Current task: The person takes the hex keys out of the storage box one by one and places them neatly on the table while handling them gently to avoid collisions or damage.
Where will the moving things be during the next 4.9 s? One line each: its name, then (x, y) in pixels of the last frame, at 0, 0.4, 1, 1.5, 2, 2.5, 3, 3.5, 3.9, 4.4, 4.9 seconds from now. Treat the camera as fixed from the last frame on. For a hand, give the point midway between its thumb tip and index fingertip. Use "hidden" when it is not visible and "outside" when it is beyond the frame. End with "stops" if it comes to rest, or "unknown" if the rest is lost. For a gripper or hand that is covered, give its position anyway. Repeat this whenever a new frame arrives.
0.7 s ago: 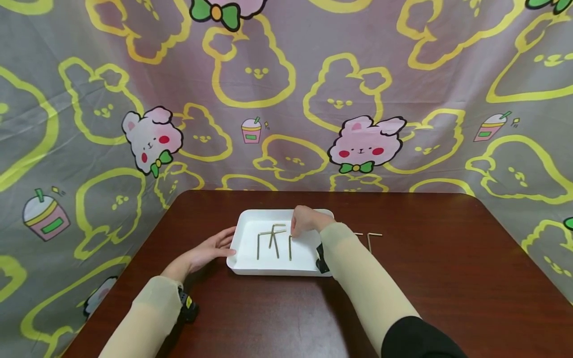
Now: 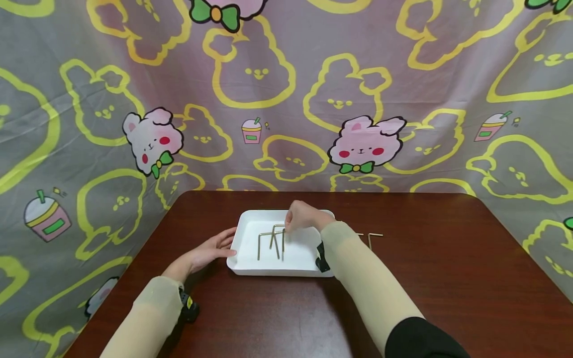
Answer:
brass-colored L-shaped hex key: (283, 239) (279, 235) (284, 229) (293, 226) (309, 220) (325, 216) (349, 218) (373, 227) (384, 234) (387, 244) (386, 245)
right hand: (289, 231) (285, 228) (291, 222) (300, 217) (317, 212) (332, 208) (356, 211) (380, 222) (392, 228) (396, 236) (394, 238)

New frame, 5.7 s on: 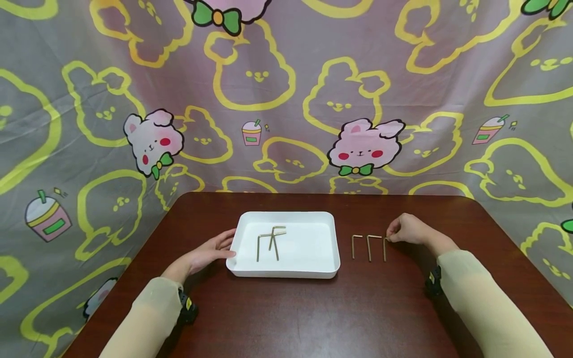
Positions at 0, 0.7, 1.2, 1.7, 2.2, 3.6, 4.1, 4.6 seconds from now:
right hand: (389, 239) (369, 222) (339, 216) (304, 217) (283, 219) (275, 235) stops

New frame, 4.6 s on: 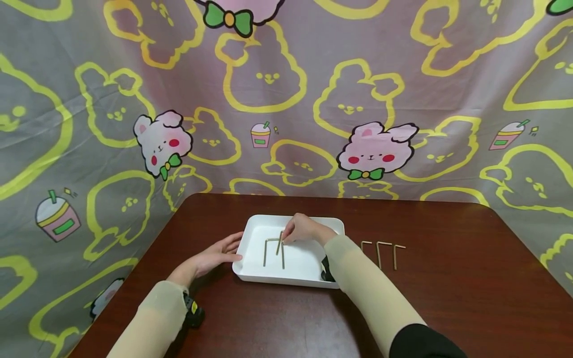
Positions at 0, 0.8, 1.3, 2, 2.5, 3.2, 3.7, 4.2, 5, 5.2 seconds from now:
brass-colored L-shaped hex key: (283, 254) (282, 254) (285, 252) (283, 245) (298, 233) (328, 227) (359, 225) (382, 229) (410, 253) (411, 257)
right hand: (283, 242) (285, 243) (287, 242) (286, 234) (302, 222) (332, 216) (363, 214) (386, 220) (415, 243) (417, 248)

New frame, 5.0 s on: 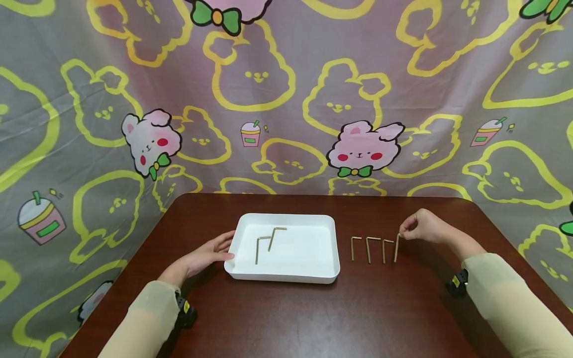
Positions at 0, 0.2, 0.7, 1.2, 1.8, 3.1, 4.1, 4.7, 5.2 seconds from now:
right hand: (402, 237) (404, 241) (401, 245) (399, 243) (392, 234) (333, 217) (293, 213) (276, 216) (273, 222)

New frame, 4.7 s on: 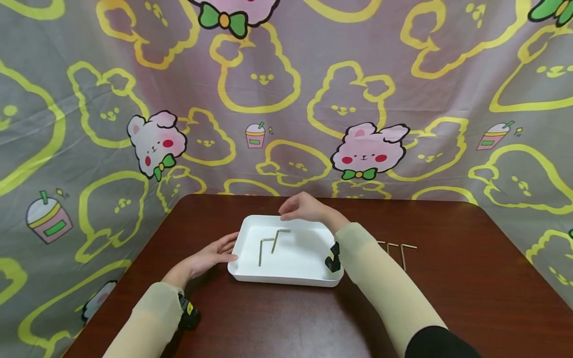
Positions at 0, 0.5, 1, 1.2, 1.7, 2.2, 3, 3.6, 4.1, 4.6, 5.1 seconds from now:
brass-colored L-shaped hex key: (276, 238) (276, 238) (276, 238) (275, 240) (274, 243) (275, 246) (276, 252) (278, 251) (279, 242) (281, 240) (290, 234)
right hand: (280, 218) (276, 224) (279, 232) (280, 233) (280, 236) (281, 238) (283, 243) (286, 241) (287, 234) (289, 231) (297, 225)

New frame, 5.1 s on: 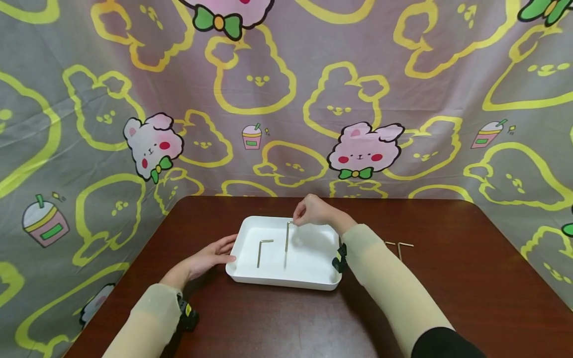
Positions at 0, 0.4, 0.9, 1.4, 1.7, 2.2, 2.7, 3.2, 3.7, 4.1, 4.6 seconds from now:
brass-colored L-shaped hex key: (287, 234) (297, 226) (315, 220) (344, 222) (362, 228) (390, 244) (382, 274) (372, 284) stops
right hand: (295, 225) (305, 217) (323, 211) (353, 212) (371, 219) (398, 237) (390, 263) (379, 273) (378, 277) (376, 277) (373, 273)

